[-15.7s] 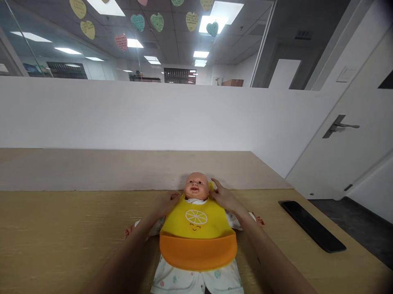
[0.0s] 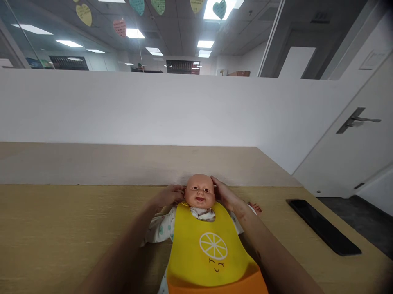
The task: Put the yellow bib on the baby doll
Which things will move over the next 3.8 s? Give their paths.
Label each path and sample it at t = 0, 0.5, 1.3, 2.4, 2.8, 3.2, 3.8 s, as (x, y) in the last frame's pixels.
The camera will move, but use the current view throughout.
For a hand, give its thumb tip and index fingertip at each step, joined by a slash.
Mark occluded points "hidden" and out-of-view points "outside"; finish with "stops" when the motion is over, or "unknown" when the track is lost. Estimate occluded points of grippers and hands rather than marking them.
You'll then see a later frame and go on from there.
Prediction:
yellow bib with orange pocket: (214, 259) (213, 259) (213, 258) (212, 251) (200, 255) stops
left hand: (189, 199)/(192, 197) (190, 199)/(194, 194) (180, 201)/(174, 208) (177, 261)/(171, 261) (157, 248)/(156, 246) (162, 265)/(163, 252) (164, 278)/(163, 262)
right hand: (210, 177)/(202, 185) (209, 177)/(200, 184) (209, 178)/(203, 188) (251, 252)/(243, 235) (248, 259)/(241, 260) (250, 275)/(242, 276) (248, 275)/(244, 274)

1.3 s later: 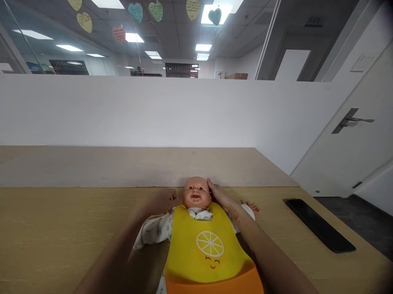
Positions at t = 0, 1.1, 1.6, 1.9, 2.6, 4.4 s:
yellow bib with orange pocket: (211, 257) (210, 250) (198, 254) (198, 257) (199, 258) (201, 254)
left hand: (179, 202)/(173, 209) (176, 261)/(170, 261) (156, 247)/(155, 246) (161, 265)/(162, 252) (163, 277)/(161, 262) (162, 210)/(163, 208)
right hand: (207, 178)/(201, 189) (248, 251)/(240, 235) (244, 257)/(238, 258) (247, 273)/(240, 274) (245, 274)/(242, 273) (238, 209)/(236, 203)

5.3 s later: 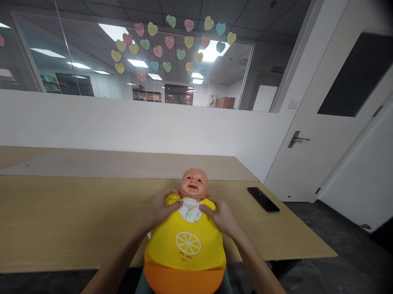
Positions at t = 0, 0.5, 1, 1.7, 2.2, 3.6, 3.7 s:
baby doll in white pajamas: (193, 192) outside outside outside outside outside outside
yellow bib with orange pocket: (185, 256) outside outside outside outside outside outside
left hand: (181, 202)/(180, 197) outside/(176, 278) outside outside outside outside outside
right hand: (200, 206)/(201, 205) outside (204, 293)/outside outside outside (220, 281)/(221, 288) (217, 284)/(216, 279)

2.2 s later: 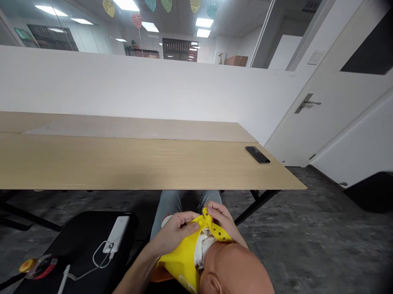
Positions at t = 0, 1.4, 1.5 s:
baby doll in white pajamas: (220, 269) (215, 263) (216, 261)
yellow bib with orange pocket: (182, 261) (183, 271) (184, 269)
left hand: (203, 225)/(206, 228) (184, 272)/(200, 221) (185, 268)/(201, 222)
right hand: (205, 210)/(211, 218) (218, 195)/(218, 201) (215, 197)/(214, 198)

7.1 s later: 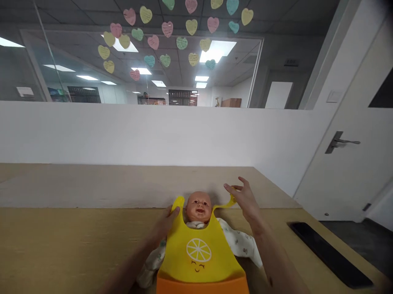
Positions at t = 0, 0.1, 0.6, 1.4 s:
right hand: (227, 183)/(239, 178) (226, 188)/(238, 180) (216, 226)/(220, 231) (222, 215)/(217, 210)

